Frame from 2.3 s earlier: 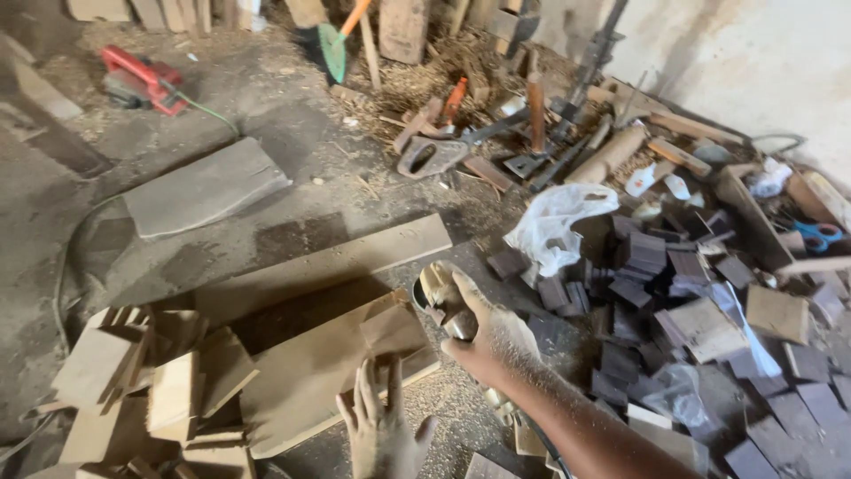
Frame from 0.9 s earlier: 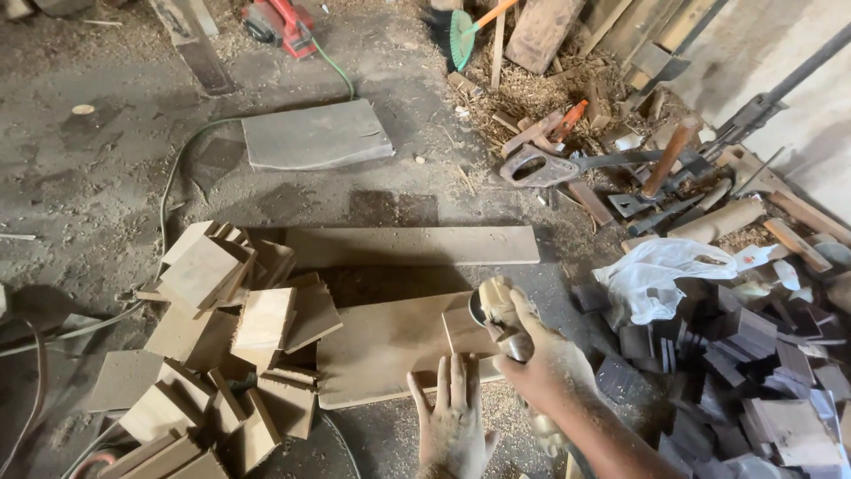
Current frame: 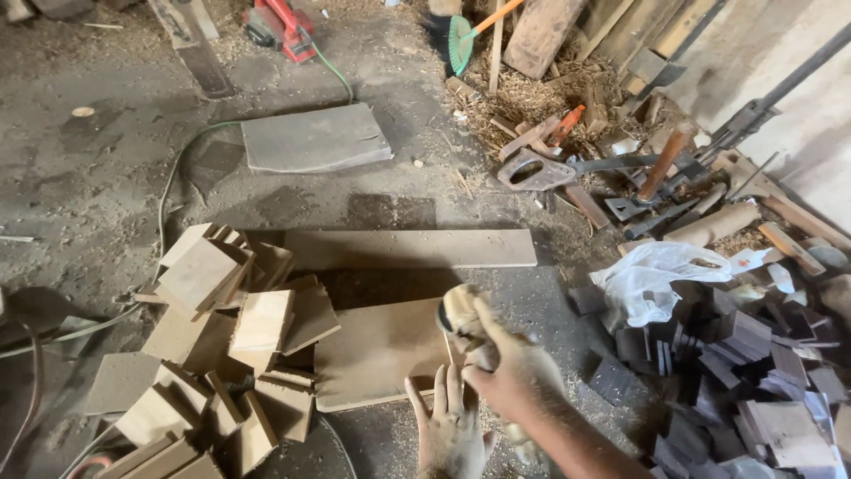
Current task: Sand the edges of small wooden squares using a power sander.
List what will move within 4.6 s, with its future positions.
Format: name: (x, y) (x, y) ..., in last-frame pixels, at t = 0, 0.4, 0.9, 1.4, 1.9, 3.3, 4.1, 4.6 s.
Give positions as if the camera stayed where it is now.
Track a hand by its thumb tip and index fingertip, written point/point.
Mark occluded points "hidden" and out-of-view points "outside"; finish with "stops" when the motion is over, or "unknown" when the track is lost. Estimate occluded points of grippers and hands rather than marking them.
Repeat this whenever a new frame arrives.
dusty angle grinder sander: (473, 333) (500, 337) (479, 345) (529, 332) (584, 352) (515, 343) (504, 343) (526, 333)
small wooden square: (460, 345) (467, 337) (463, 349) (477, 340) (477, 346) (480, 341) (474, 343) (486, 344)
left hand: (493, 430)/(470, 373) (496, 431)/(470, 364) (493, 433)/(470, 377) (499, 441)/(480, 367) (497, 381)/(450, 341) (513, 425)/(472, 366) (511, 424)/(475, 372) (514, 428)/(483, 372)
right hand: (478, 366)/(486, 297) (499, 370)/(516, 304) (482, 382)/(488, 309) (530, 367)/(549, 293) (571, 390)/(602, 314) (509, 380)/(533, 303) (499, 377)/(523, 306) (522, 367)/(543, 294)

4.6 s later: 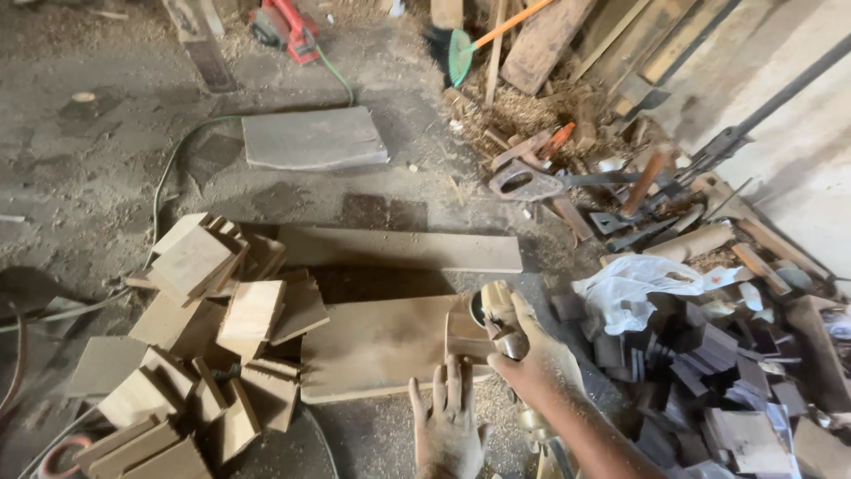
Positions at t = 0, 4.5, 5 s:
small wooden square: (162, 464) (162, 464) outside
left hand: (492, 420)/(463, 364) outside (155, 478)/(140, 451)

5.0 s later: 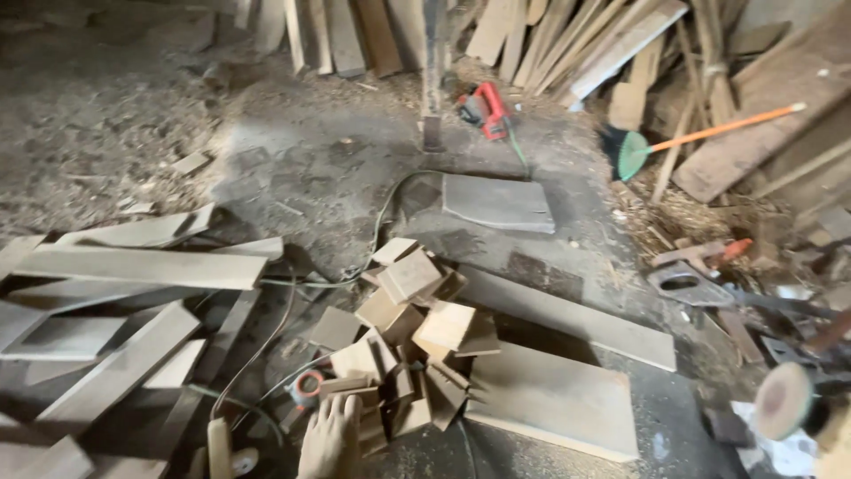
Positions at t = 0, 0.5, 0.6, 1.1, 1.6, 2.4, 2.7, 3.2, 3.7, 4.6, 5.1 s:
dusty angle grinder sander: hidden (819, 450) (832, 458) (714, 405) (620, 389) (626, 396) (641, 385) (613, 391) (612, 389) (602, 391) (678, 385)
small wooden square: (343, 423) (542, 326) (565, 324) (579, 387) (566, 392) (567, 390) (577, 384) (568, 394) (569, 396) (562, 395) (578, 382)
left hand: (357, 427)/(355, 403) (525, 314)/(529, 305) (551, 318)/(554, 312) (570, 396)/(573, 388) (566, 400)/(570, 388) (564, 394)/(568, 387) (569, 396)/(564, 390) (563, 399)/(567, 386) (561, 402)/(565, 393) (564, 397)/(564, 403) (571, 400)/(561, 408)

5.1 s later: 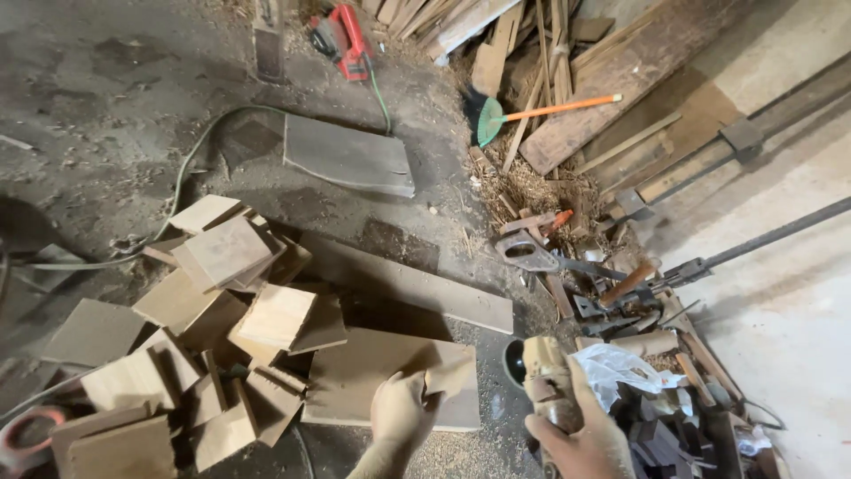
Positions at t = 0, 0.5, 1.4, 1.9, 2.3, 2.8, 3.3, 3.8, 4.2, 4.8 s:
dusty angle grinder sander: (549, 383) (593, 419) (513, 399) (481, 401) (510, 393) (544, 397) (568, 414) (565, 410) (519, 395) (479, 396)
small wooden square: (447, 377) (451, 336) (448, 389) (432, 395) (447, 386) (455, 379) (442, 347) (450, 345) (447, 385) (431, 391)
left hand: (438, 396)/(427, 406) (455, 361)/(451, 336) (443, 401)/(436, 387) (434, 396)/(437, 393) (438, 394)/(437, 384) (449, 398)/(448, 393) (443, 374)/(441, 354) (439, 370)/(443, 362) (438, 397)/(434, 385) (431, 392)/(431, 391)
right hand: (527, 426)/(572, 354) (577, 461)/(607, 391) (510, 457)/(531, 372) (482, 458)/(487, 374) (504, 443)/(529, 365) (535, 447)/(559, 374) (550, 458)/(583, 392) (548, 457)/(581, 388) (510, 452)/(544, 367) (484, 454)/(493, 368)

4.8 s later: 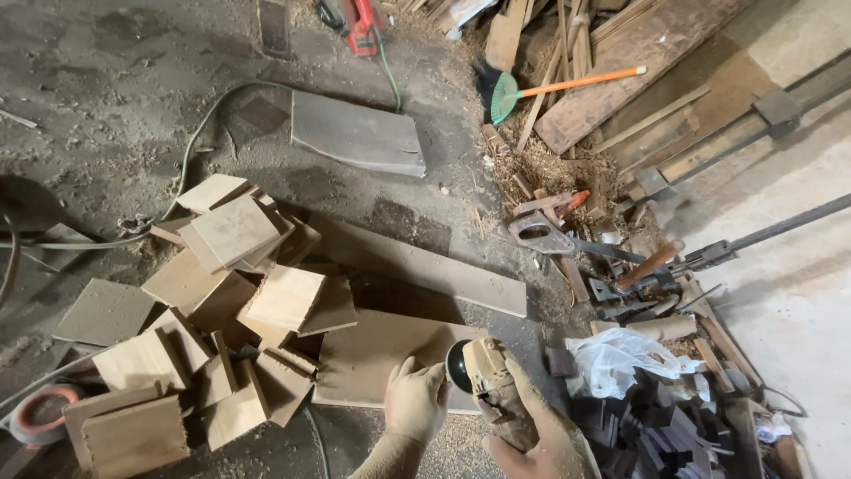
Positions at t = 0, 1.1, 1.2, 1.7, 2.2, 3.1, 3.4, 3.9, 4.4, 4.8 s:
dusty angle grinder sander: (495, 389) (505, 389) (521, 387) (579, 392) (591, 409) (540, 397) (497, 398) (494, 395) (552, 386) (568, 392)
small wooden square: (444, 379) (450, 378) (458, 375) (462, 366) (484, 349) (457, 376) (441, 383) (440, 382) (460, 374) (454, 356)
left hand: (444, 380)/(445, 379) (447, 379)/(448, 372) (447, 380)/(449, 370) (454, 385)/(455, 375) (482, 371)/(484, 352) (446, 388)/(447, 374) (447, 385)/(446, 375) (441, 384)/(445, 372) (447, 385)/(447, 374) (449, 373)/(431, 343)
right hand: (499, 448)/(510, 361) (506, 444)/(525, 360) (515, 436)/(540, 354) (561, 435)/(599, 368) (574, 455)/(615, 389) (529, 455)/(568, 367) (499, 457)/(514, 373) (496, 454)/(506, 370) (541, 432)/(571, 363) (552, 438)/(589, 372)

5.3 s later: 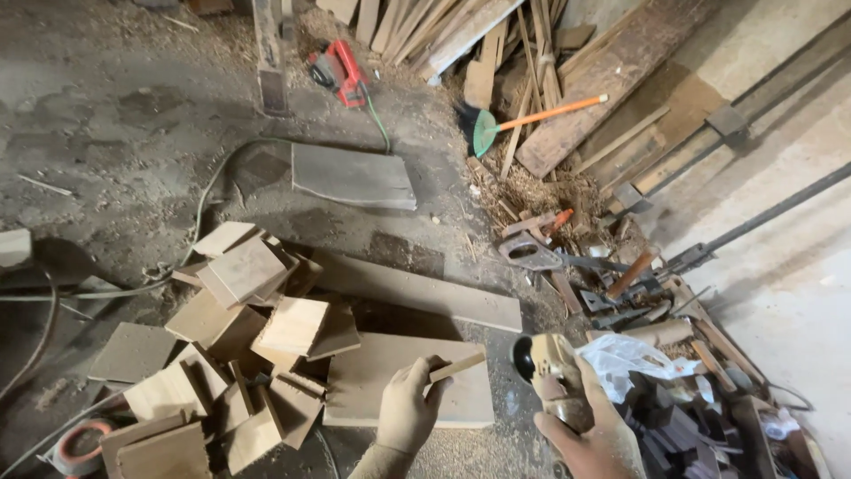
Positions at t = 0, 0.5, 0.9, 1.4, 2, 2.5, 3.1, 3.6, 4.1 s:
dusty angle grinder sander: (558, 381) (491, 383) (488, 383) (462, 390) (534, 382) (565, 400) (521, 393) (469, 373) (464, 381)
small wooden square: (456, 367) (437, 389) (437, 391) (423, 394) (443, 381) (443, 370) (419, 375) (418, 383) (423, 375)
left hand: (446, 381)/(439, 367) (433, 396)/(433, 388) (435, 397)/(434, 388) (433, 391)/(436, 390) (432, 393)/(430, 389) (425, 379)/(436, 360) (408, 402)/(424, 386) (403, 405)/(402, 397) (407, 403)/(409, 393)
right hand: (544, 425)/(579, 364) (492, 432)/(505, 355) (487, 431)/(497, 359) (466, 446)/(477, 362) (523, 425)/(551, 359) (551, 438)/(583, 377) (509, 435)/(541, 366) (455, 404)/(492, 340) (445, 407)/(483, 354)

